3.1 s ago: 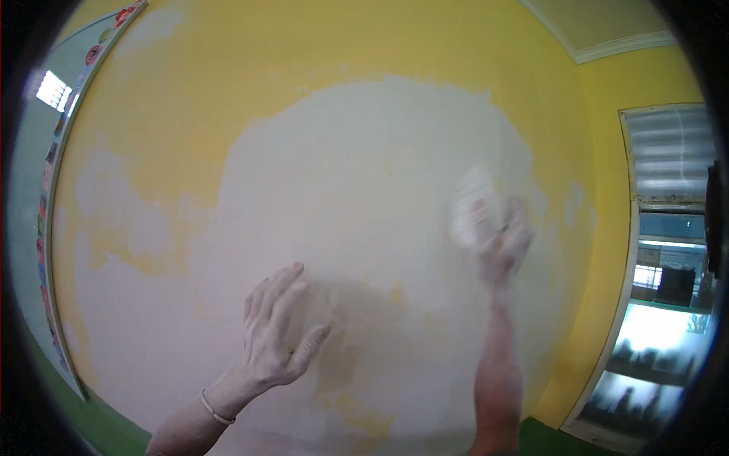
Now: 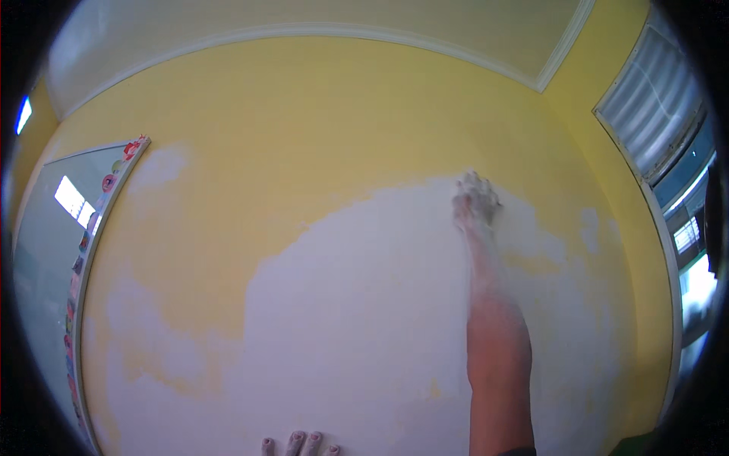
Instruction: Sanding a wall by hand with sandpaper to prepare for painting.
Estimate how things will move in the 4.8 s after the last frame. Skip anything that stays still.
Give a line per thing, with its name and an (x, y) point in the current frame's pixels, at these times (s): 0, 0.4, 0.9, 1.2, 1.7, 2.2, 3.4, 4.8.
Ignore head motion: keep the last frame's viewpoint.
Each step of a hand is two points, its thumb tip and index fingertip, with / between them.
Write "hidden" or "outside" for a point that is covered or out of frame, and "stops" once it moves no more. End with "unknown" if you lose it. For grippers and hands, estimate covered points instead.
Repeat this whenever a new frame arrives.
dusty sandpaper sheet: (481, 196) (310, 204) (495, 195) (319, 194) (484, 200) (416, 185) (412, 186) (408, 203)
left hand: outside/(333, 448) outside/(320, 446) outside/(326, 447) outside/(314, 448) outside/(307, 447) outside/(303, 445) outside/(297, 446) (355, 264)/(336, 228)
right hand: (452, 197)/(460, 182) (303, 224)/(296, 205) (462, 201)/(465, 185) (315, 211)/(312, 189) (457, 197)/(459, 179) (405, 198)/(393, 180) (394, 205)/(387, 190) (397, 218)/(391, 197)

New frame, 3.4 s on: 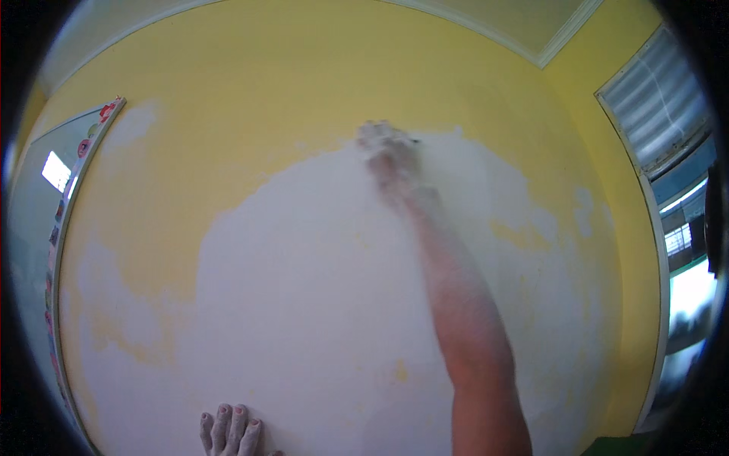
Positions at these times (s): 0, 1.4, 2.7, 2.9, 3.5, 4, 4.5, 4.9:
dusty sandpaper sheet: (391, 140) (384, 157) (478, 183) (496, 187) (453, 147) (421, 155) (394, 152) (354, 165)
left hand: (271, 452)/(252, 421) (317, 219)/(299, 178) (433, 167)/(416, 137) (445, 170)/(433, 142) (320, 165)/(311, 135) (265, 182)/(259, 149) (258, 180)/(253, 148) unknown
right hand: (370, 160)/(363, 143) (370, 172)/(366, 149) (467, 190)/(463, 172) (486, 195)/(482, 178) (435, 151)/(433, 136) (400, 165)/(394, 154) (368, 154)/(367, 142) (343, 174)/(336, 154)

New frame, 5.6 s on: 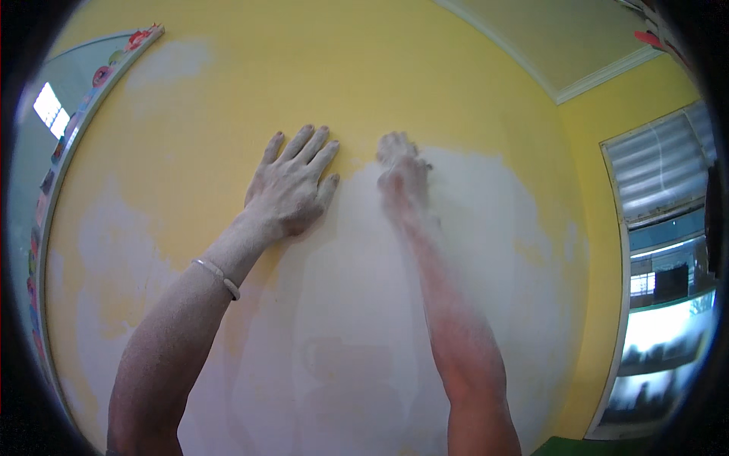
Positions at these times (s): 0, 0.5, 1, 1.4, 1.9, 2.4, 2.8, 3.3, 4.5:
dusty sandpaper sheet: (406, 160) (395, 158) (383, 164) (388, 153) (387, 157) (392, 172) (395, 168) (402, 171) (434, 154)
right hand: (396, 166)/(394, 150) (379, 163)/(379, 148) (374, 169)/(370, 148) (368, 154)/(368, 138) (368, 159)/(364, 141) (382, 183)/(372, 158) (380, 180)/(373, 153) (395, 178)/(389, 152) (418, 150)/(417, 140)

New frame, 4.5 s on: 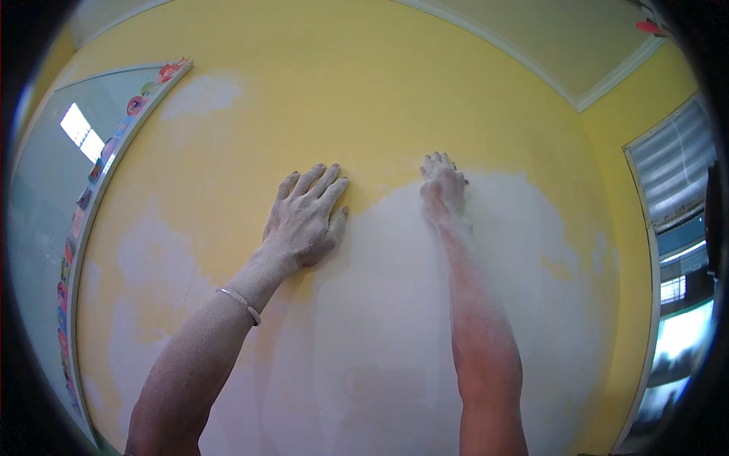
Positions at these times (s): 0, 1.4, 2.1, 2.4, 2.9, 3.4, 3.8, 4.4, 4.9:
dusty sandpaper sheet: (445, 178) (417, 190) (382, 214) (379, 204) (364, 223) (372, 224) (362, 215) (406, 215) (426, 202)
left hand: (340, 212)/(338, 178) (334, 219)/(334, 186) (326, 223)/(328, 191) (324, 238)/(328, 204) (314, 241)/(319, 210) (300, 233)/(304, 195) (296, 233)/(302, 196) (296, 243)/(301, 206) (300, 243)/(306, 211)
right hand: (429, 176)/(428, 165) (393, 193)/(392, 176) (359, 218)/(359, 200) (364, 209)/(362, 190) (347, 227)/(345, 209) (354, 227)/(355, 205) (343, 218)/(344, 198) (386, 220)/(386, 198) (399, 206)/(400, 185)

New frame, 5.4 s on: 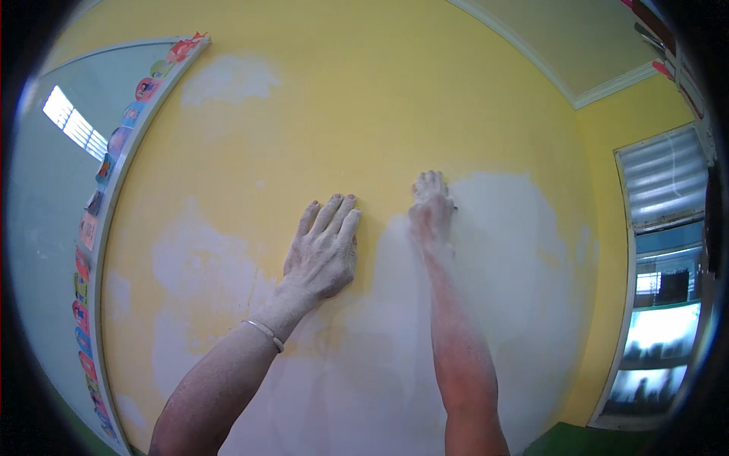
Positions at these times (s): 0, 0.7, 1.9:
dusty sandpaper sheet: (434, 197) (430, 220) (399, 243)
right hand: (419, 199)/(419, 182) (413, 225)/(406, 204) (387, 257)/(383, 228)

